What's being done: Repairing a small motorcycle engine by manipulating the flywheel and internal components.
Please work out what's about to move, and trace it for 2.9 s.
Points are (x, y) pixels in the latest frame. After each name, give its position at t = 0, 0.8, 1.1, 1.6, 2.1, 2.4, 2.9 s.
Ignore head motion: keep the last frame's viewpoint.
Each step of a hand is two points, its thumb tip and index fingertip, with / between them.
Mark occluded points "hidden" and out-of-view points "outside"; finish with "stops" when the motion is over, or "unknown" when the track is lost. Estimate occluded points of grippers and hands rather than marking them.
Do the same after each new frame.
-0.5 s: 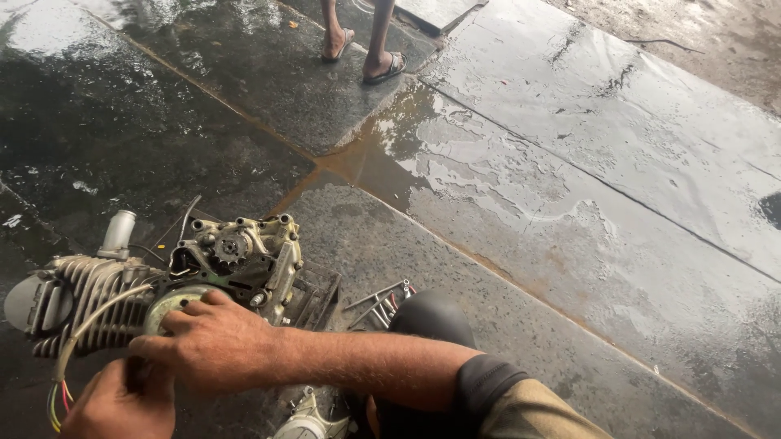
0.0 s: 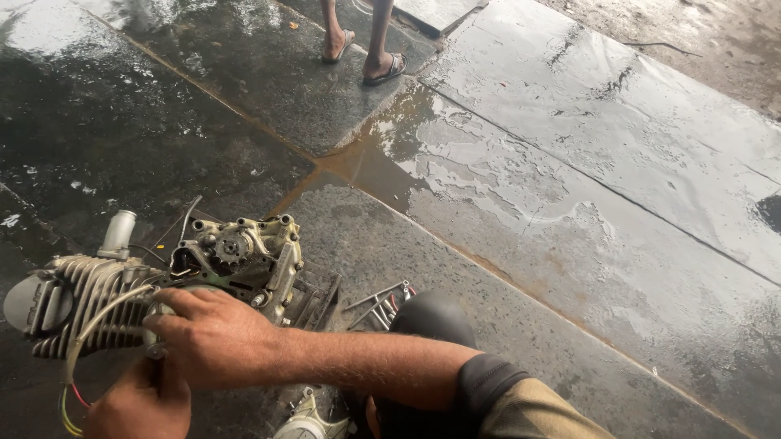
metal T-handle wrench: (155, 341) (128, 329) (133, 327) (141, 324) (149, 320) (151, 316) (128, 359)
left hand: (180, 355)/(167, 365) (180, 392)/(159, 353) (131, 375)/(84, 351) (148, 375)/(136, 362) (181, 363)/(182, 364) (188, 365)/(188, 370) (185, 372)/(174, 358)
right hand: (166, 363)/(148, 322) (153, 404)/(123, 353) (164, 379)/(115, 361) (177, 366)/(135, 342) (151, 358)/(164, 312) (152, 365)/(176, 336) (175, 384)/(156, 352)

